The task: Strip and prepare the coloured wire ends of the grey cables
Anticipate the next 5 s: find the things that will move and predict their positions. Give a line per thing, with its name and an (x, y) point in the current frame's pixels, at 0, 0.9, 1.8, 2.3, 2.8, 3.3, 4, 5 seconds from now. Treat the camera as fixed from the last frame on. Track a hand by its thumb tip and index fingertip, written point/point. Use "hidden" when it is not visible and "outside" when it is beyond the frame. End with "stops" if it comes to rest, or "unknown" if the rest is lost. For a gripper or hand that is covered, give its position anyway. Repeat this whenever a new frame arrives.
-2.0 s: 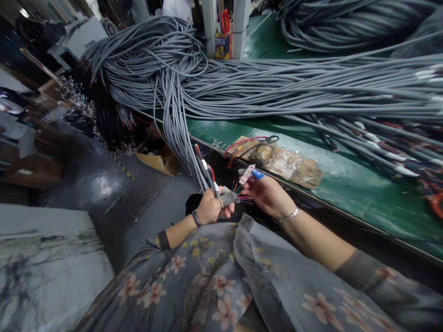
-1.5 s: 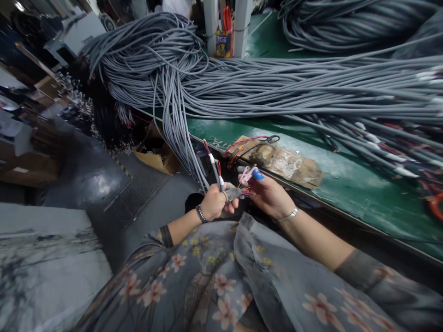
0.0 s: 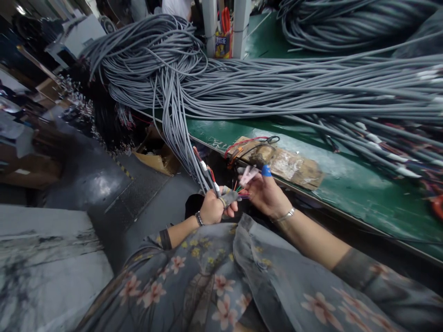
bunch of grey cables with coloured wire ends: (214, 184) (216, 184) (213, 185) (214, 186) (225, 191) (217, 187) (211, 189) (216, 180)
left hand: (240, 190)/(234, 200) (241, 187)/(234, 197) (237, 188)/(233, 198) (238, 187)/(234, 199) (253, 206)/(238, 209) (241, 190)/(235, 201) (236, 192)/(234, 203) (244, 188)/(241, 201)
right hand: (260, 163)/(245, 176) (259, 165)/(240, 175) (251, 168)/(243, 173) (254, 166)/(243, 174) (237, 197)/(241, 198) (240, 195)/(242, 193) (231, 192)/(238, 194) (252, 174)/(251, 184)

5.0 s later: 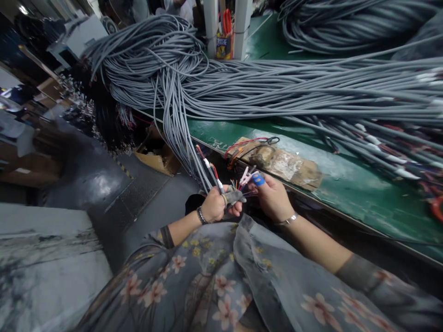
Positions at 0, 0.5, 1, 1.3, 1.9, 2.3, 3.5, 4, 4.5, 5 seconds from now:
left hand: (244, 188)/(241, 201) (245, 191)/(238, 202) (243, 190)/(237, 200) (245, 188)/(237, 199) (244, 188)/(238, 198) (244, 187)/(237, 198) (242, 187)/(237, 198) (243, 188)/(238, 199) (249, 199)/(237, 210) (243, 193)/(235, 204)
right hand: (252, 175)/(251, 185) (253, 170)/(242, 175) (250, 171)/(242, 177) (251, 172)/(243, 180) (254, 168)/(250, 182) (253, 166)/(244, 173) (252, 171)/(244, 177) (254, 168)/(244, 173) (241, 192)/(240, 194) (243, 194)/(243, 195)

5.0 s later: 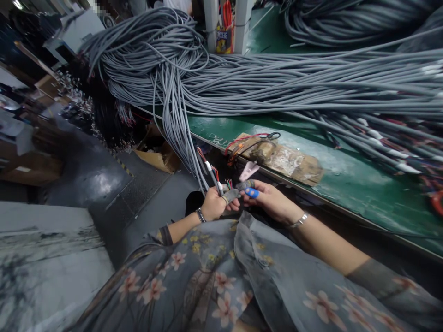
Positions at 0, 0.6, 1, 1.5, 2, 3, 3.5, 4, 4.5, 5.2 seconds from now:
left hand: (243, 189)/(235, 199) (240, 189)/(235, 203) (235, 187)/(232, 195) (245, 185)/(239, 197) (244, 189)/(241, 200) (244, 183)/(237, 195) (242, 186)/(237, 197) (240, 180)/(235, 192) (241, 184)/(236, 195) (234, 184)/(231, 193)
right hand: (243, 190)/(243, 190) (235, 187)/(241, 192) (256, 167)/(247, 179) (253, 164)/(245, 172) (258, 163)/(244, 172) (253, 162)/(241, 172) (259, 157)/(243, 171) (251, 163)/(242, 171) (250, 163)/(244, 166) (257, 159)/(245, 170)

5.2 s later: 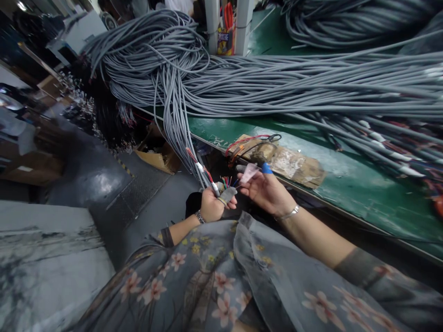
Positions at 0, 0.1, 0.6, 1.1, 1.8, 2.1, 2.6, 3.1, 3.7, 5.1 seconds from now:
bunch of grey cables with coloured wire ends: (211, 184) (210, 184) (224, 187) (219, 188) (247, 200) (248, 198) (217, 193) (243, 202) (225, 192) (220, 192)
left hand: (235, 186)/(232, 195) (236, 185)/(230, 193) (244, 189)/(232, 196) (240, 190)/(235, 196) (246, 210)/(251, 202) (250, 211)/(252, 203) (222, 188)/(229, 187) (242, 206)/(248, 200) (249, 201)/(237, 206) (244, 198)/(233, 207)
right hand: (258, 162)/(245, 172) (256, 166)/(245, 171) (255, 169)/(247, 172) (261, 174)/(251, 178) (246, 208)/(248, 207) (247, 203)/(247, 204) (249, 202)/(250, 204) (246, 204)/(249, 210) (240, 194)/(246, 196) (235, 195)/(238, 195)

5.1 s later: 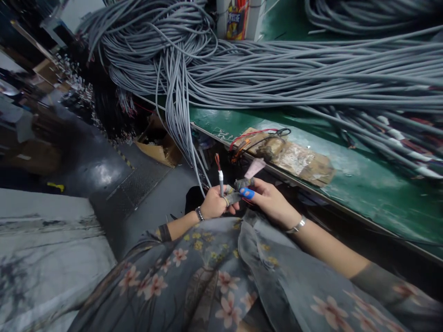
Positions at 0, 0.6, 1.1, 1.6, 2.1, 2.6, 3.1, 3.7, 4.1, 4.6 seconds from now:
bunch of grey cables with coloured wire ends: (222, 186) (222, 187) (221, 186) (219, 185) (218, 180) (224, 173) (224, 174) stops
left hand: (247, 194)/(235, 202) (248, 193)/(236, 201) (245, 190)/(235, 200) (243, 187)/(234, 197) (244, 192)/(232, 197) (246, 187)/(237, 192) (248, 188)/(236, 193) (250, 187)/(238, 195) stops
right hand: (239, 190)/(241, 191) (238, 190)/(243, 192) (240, 188)/(245, 193) (240, 188)/(244, 193) (258, 165)/(249, 176) (263, 160)/(247, 173) (265, 156)/(248, 170) (265, 164)/(250, 174) (260, 160)/(250, 166) (259, 159)/(249, 166)

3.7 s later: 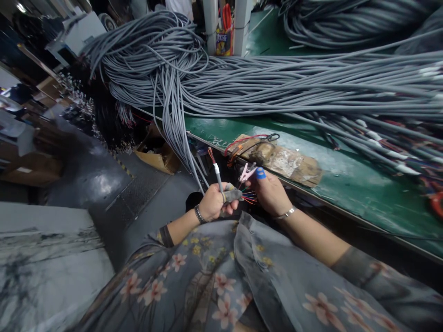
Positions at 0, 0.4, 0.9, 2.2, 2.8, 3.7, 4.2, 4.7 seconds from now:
bunch of grey cables with coloured wire ends: (220, 182) (221, 181) (221, 182) (222, 183) (219, 183) (234, 196) (223, 189) (215, 189)
left hand: (245, 190)/(234, 199) (245, 188)/(234, 197) (246, 188)/(235, 198) (246, 188)/(234, 198) (241, 184)/(232, 195) (254, 205)/(239, 209) (244, 191)/(236, 201) (235, 189)/(232, 199)
right hand: (257, 168)/(245, 178) (252, 164)/(244, 170) (252, 163)/(244, 170) (254, 162)/(244, 171) (253, 166)/(243, 170) (235, 196)/(239, 198) (239, 192)/(242, 194) (246, 183)/(246, 188)

